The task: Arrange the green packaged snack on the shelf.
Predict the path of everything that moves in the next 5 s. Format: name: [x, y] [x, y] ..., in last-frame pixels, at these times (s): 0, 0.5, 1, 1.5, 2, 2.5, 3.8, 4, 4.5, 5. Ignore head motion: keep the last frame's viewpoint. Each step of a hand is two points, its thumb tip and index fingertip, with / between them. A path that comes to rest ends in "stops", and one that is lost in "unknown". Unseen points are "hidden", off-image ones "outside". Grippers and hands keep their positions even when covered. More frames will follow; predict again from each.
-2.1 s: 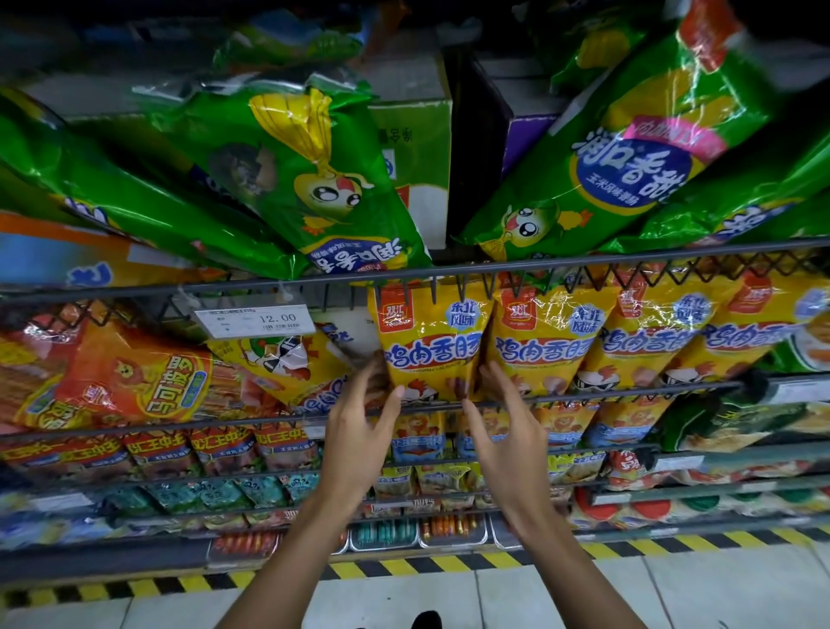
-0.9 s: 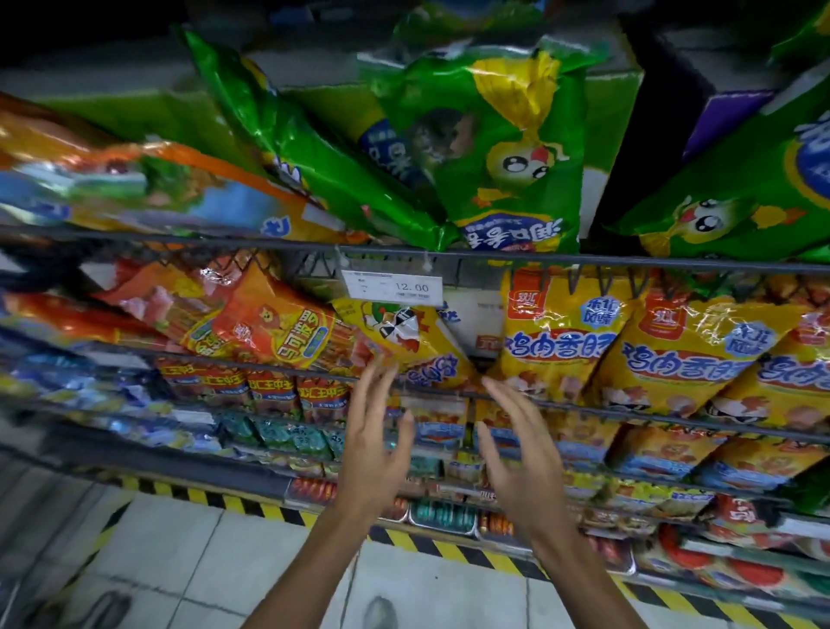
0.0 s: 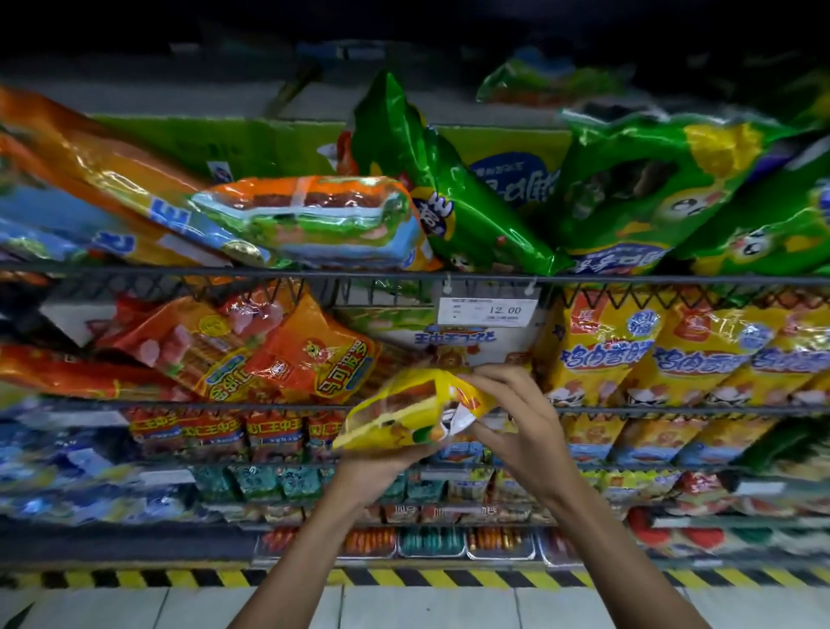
yellow chicken sausage pack: [412, 411] [451, 439] [501, 427] [482, 456] [477, 436] [498, 417] [487, 349] [488, 350] [494, 346] [494, 346]
left hand: [437, 438]/[412, 435] [462, 458]/[435, 422] [470, 503]/[463, 483] [490, 492]/[479, 451] [475, 469]/[461, 428] [475, 446]/[463, 417] [467, 357]/[456, 344] [472, 362]/[453, 348] [514, 374]/[513, 324] [494, 381]/[500, 331]
right hand: [460, 416]/[464, 369] [501, 469]/[508, 436] [525, 454]/[548, 409] [502, 454]/[523, 382] [503, 445]/[502, 412] [524, 444]/[524, 420] [519, 358]/[516, 368] [515, 369]/[513, 376] [551, 370]/[590, 328] [556, 387]/[591, 347]

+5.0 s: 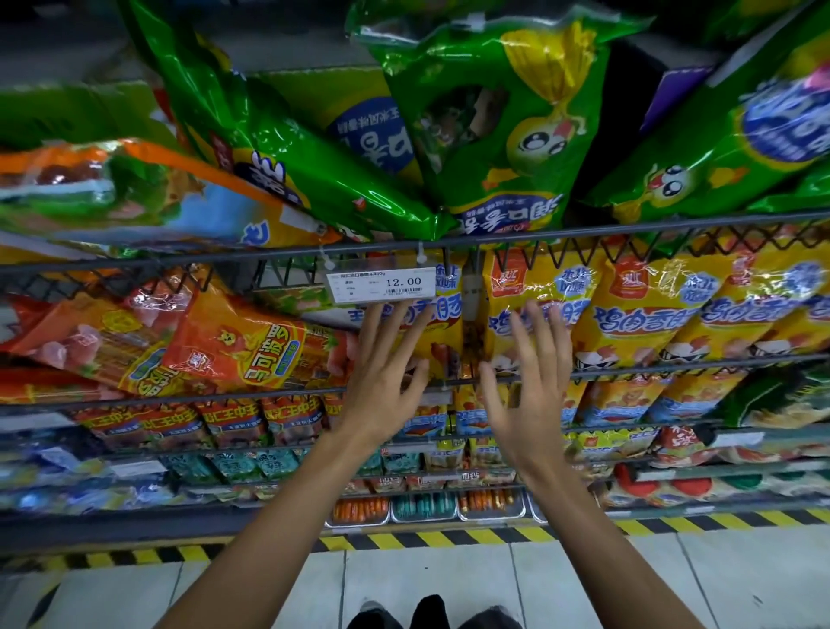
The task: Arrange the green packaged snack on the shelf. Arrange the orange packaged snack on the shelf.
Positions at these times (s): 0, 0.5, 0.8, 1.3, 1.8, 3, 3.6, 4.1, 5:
orange sausage pack: [257, 348] [257, 348] [257, 348] [257, 348] [257, 348] [277, 342] [285, 328] [283, 329] [203, 353]
left hand: [425, 356]/[424, 303] [407, 386]/[378, 333] [402, 376]/[383, 326] [396, 397]/[401, 339] [247, 415]/[240, 384] [276, 359]/[273, 328] [285, 362]/[291, 337] [292, 358]/[303, 343] [300, 368]/[289, 313]
right hand: [486, 358]/[518, 313] [414, 389]/[448, 331] [415, 383]/[453, 325] [418, 394]/[446, 339] [343, 370]/[335, 336] [322, 369]/[334, 327] [349, 349]/[362, 339] [360, 348]/[367, 349] [308, 372]/[333, 318]

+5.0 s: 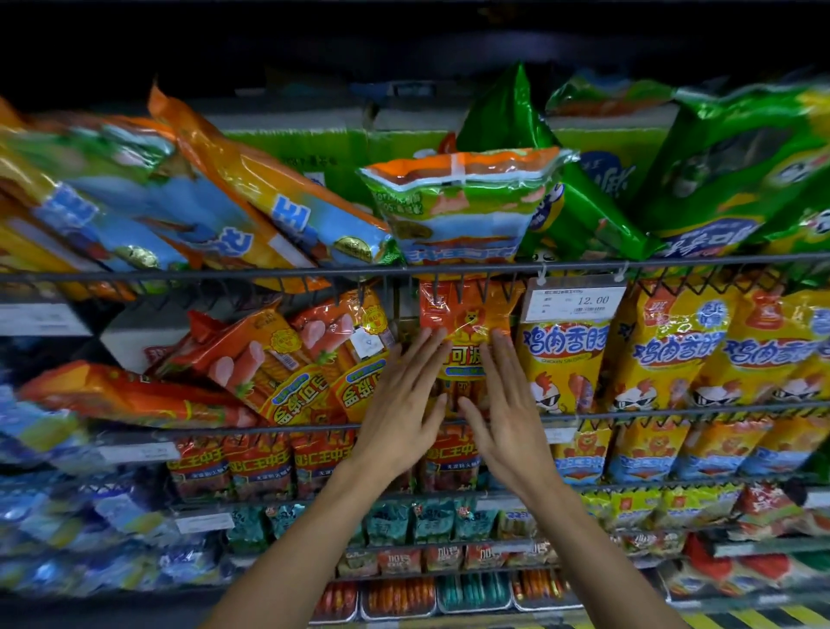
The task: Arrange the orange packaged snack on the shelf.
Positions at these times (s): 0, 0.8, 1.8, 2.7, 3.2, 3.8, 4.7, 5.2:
orange sausage pack: [467, 344] [414, 321] stops
orange sausage pack with white sticker: [353, 348] [352, 352] [311, 369] [386, 358] [347, 384] [362, 355] stops
left hand: [451, 392]/[447, 338] [347, 402]/[328, 371] [310, 400]/[292, 375] [303, 432]/[289, 377] [340, 414]/[333, 377] [352, 386]/[349, 356] [349, 391]/[343, 383] [341, 384]/[342, 400]
right hand: [462, 395]/[488, 343] [366, 383]/[401, 327] [414, 419]/[438, 376] [420, 367]/[448, 377] [389, 387]/[393, 347] [388, 374]/[391, 347] [378, 400]/[410, 354] [403, 376]/[406, 361]

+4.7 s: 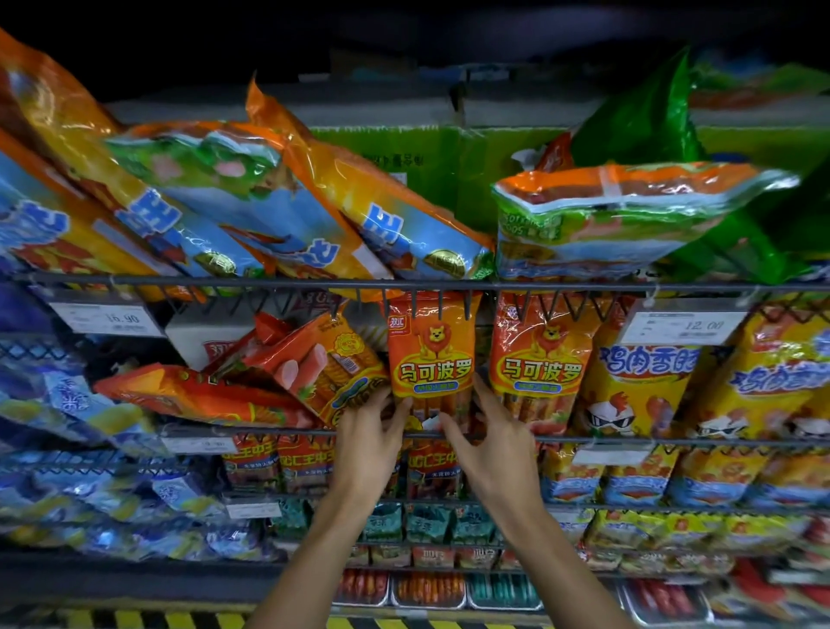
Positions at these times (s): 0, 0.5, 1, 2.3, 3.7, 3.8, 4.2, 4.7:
orange sausage pack with white sticker: [432, 362] [428, 360] [444, 362] [456, 362] [446, 358] stops
orange sausage pack: [327, 370] [327, 370] [327, 370] [327, 370] [327, 370] [327, 370] [323, 370] [261, 416]
left hand: [409, 400]/[401, 389] [403, 393]/[400, 407] [414, 390]/[407, 392] [424, 397]/[409, 429] [418, 412]/[419, 383] [369, 425]/[372, 393] [315, 447]/[299, 402] [314, 444]/[300, 414]
right hand: [442, 413]/[475, 365] [467, 387]/[470, 371] [477, 399]/[484, 386] [578, 404]/[589, 384] [475, 428]/[483, 400] [431, 428]/[429, 396] [357, 379]/[369, 339] [324, 385]/[320, 359]

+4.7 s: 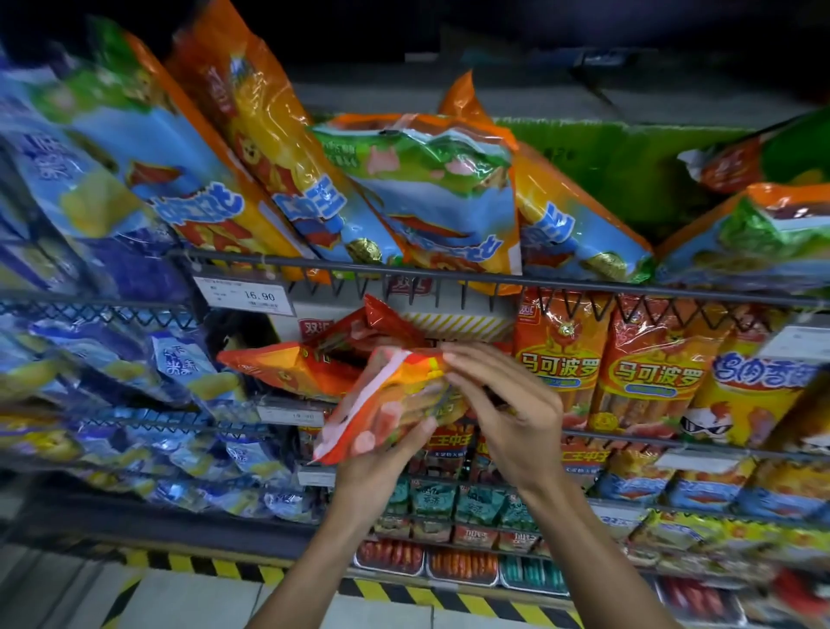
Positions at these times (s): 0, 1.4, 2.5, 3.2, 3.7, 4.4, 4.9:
orange sausage pack: [396, 399] [483, 410] [468, 356] [466, 349] stops
orange sausage pack: [292, 371] [292, 371] [292, 371] [292, 371] [292, 371] [292, 371] [312, 375]
left hand: [432, 429]/[411, 398] [458, 431]/[444, 377] [435, 383]/[434, 360] [439, 389]/[423, 347] [503, 390]/[497, 336] [377, 438]/[387, 409] [285, 413]/[264, 368]
right hand: [454, 374]/[454, 350] [507, 398]/[553, 420] [496, 394]/[505, 383] [516, 394]/[521, 370] [525, 394]/[546, 349] [471, 429]/[478, 378] [340, 409]/[361, 359]

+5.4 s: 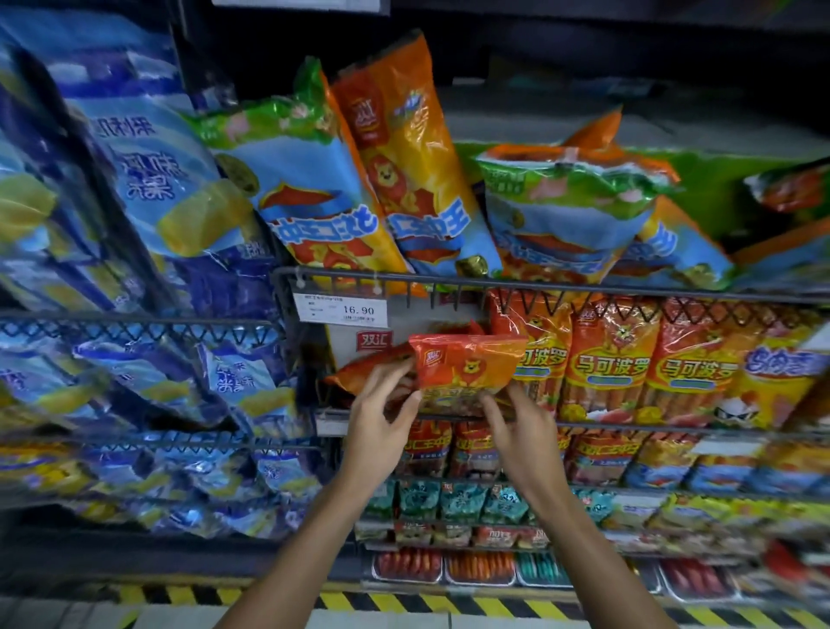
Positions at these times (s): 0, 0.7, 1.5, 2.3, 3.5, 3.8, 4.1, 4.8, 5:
orange sausage pack: [464, 371] [461, 369] [461, 361] [436, 352] [448, 347] stops
left hand: [423, 392]/[416, 360] [402, 372]/[406, 346] [370, 362]/[366, 334] [386, 389]/[391, 356] [472, 394]/[477, 346] [469, 384]/[473, 337] [483, 387]/[482, 337] [496, 379]/[507, 334] [495, 378]/[505, 331]
right hand: [483, 396]/[487, 385] [489, 386]/[497, 378] [482, 373]/[490, 379] [471, 359]/[482, 339] [491, 384]/[509, 343] [504, 384]/[521, 341] [500, 381]/[522, 339] [522, 354]/[563, 318] [526, 338]/[568, 309]

